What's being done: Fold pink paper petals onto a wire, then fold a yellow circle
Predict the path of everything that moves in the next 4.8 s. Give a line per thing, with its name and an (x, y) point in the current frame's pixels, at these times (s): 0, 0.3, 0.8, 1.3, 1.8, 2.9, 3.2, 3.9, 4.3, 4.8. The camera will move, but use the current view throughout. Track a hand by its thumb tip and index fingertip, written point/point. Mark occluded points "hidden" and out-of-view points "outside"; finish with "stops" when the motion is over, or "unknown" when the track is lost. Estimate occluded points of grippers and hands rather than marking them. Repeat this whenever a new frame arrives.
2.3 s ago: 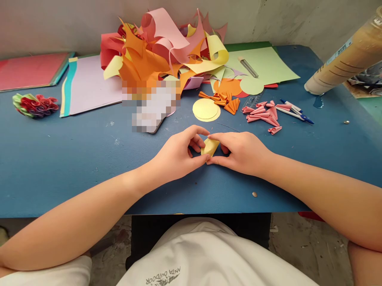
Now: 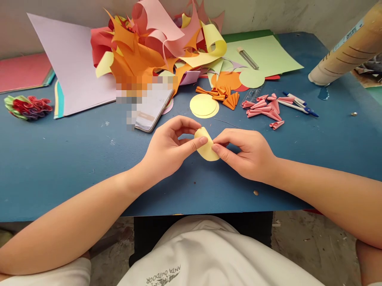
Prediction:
yellow paper circle: (207, 145) (196, 161) (211, 144) (210, 141) (210, 146) (212, 140) (211, 137) (210, 149) stops
left hand: (212, 142)/(200, 129) (215, 143)/(202, 138) (216, 148)/(204, 128) (218, 147)/(208, 140) (217, 154)/(205, 125) (221, 156)/(211, 147) (215, 156)/(208, 133) (221, 158)/(212, 151) (220, 153)/(211, 146) (218, 146)/(202, 137)
right hand: (213, 148)/(211, 154) (211, 151)/(212, 154) (215, 143)/(229, 141) (207, 161)/(218, 138) (208, 168)/(222, 146) (207, 157)/(211, 128) (220, 136)/(219, 143) (208, 151)/(215, 151) (210, 150)/(214, 152) (212, 145)/(215, 151)

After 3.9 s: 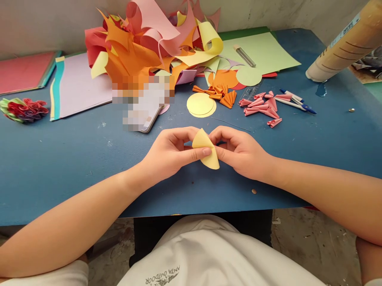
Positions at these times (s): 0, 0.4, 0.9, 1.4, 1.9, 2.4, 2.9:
yellow paper circle: (206, 149) (205, 145) (206, 147) (206, 154) (207, 158) stops
left hand: (217, 157)/(208, 150) (216, 153)/(208, 146) (214, 145)/(199, 137) (216, 148)/(209, 137) (216, 150)/(212, 141) (214, 150)/(210, 141) (212, 150)/(212, 144)
right hand: (204, 151)/(212, 150) (206, 149)/(210, 152) (208, 145)/(212, 151) (208, 149)/(216, 153) (209, 146)/(218, 154) (204, 154)/(215, 153) (208, 147)/(214, 154)

